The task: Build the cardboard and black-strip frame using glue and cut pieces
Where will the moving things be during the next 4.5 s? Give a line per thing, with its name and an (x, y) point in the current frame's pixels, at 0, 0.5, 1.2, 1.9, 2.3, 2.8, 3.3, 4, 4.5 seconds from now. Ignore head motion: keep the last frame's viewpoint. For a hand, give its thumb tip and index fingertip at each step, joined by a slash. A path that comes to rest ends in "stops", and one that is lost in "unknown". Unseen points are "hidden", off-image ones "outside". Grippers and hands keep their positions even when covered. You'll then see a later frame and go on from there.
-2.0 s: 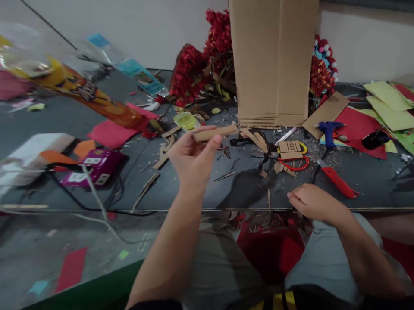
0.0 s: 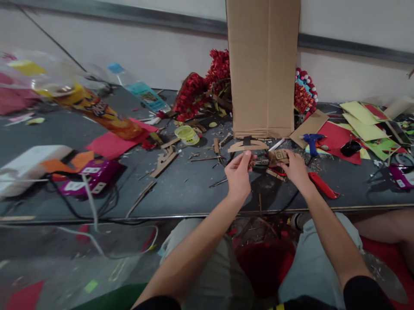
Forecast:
curved cardboard and black-strip frame: (248, 146) (244, 146) (261, 159) (259, 158) (257, 156) (258, 156) (261, 159) (255, 158) (259, 159)
printed cardboard piece: (279, 157) (280, 153) (288, 154) (286, 157) (283, 158) (281, 161) (281, 161) (277, 163) (281, 160)
left hand: (251, 151)/(253, 155) (247, 153)/(250, 158) (266, 161)/(264, 166) (263, 161)/(261, 165) (265, 164)/(264, 165) (270, 168)/(265, 163) (272, 166)/(270, 162) (268, 168)/(267, 163) (273, 171)/(271, 164)
right hand: (279, 163)/(283, 151) (285, 157)/(286, 146) (292, 161)/(298, 149) (288, 166)/(295, 152) (286, 168)/(291, 153) (284, 171)/(290, 154) (286, 171)/(290, 154) (283, 172)/(284, 156) (286, 169)/(289, 152)

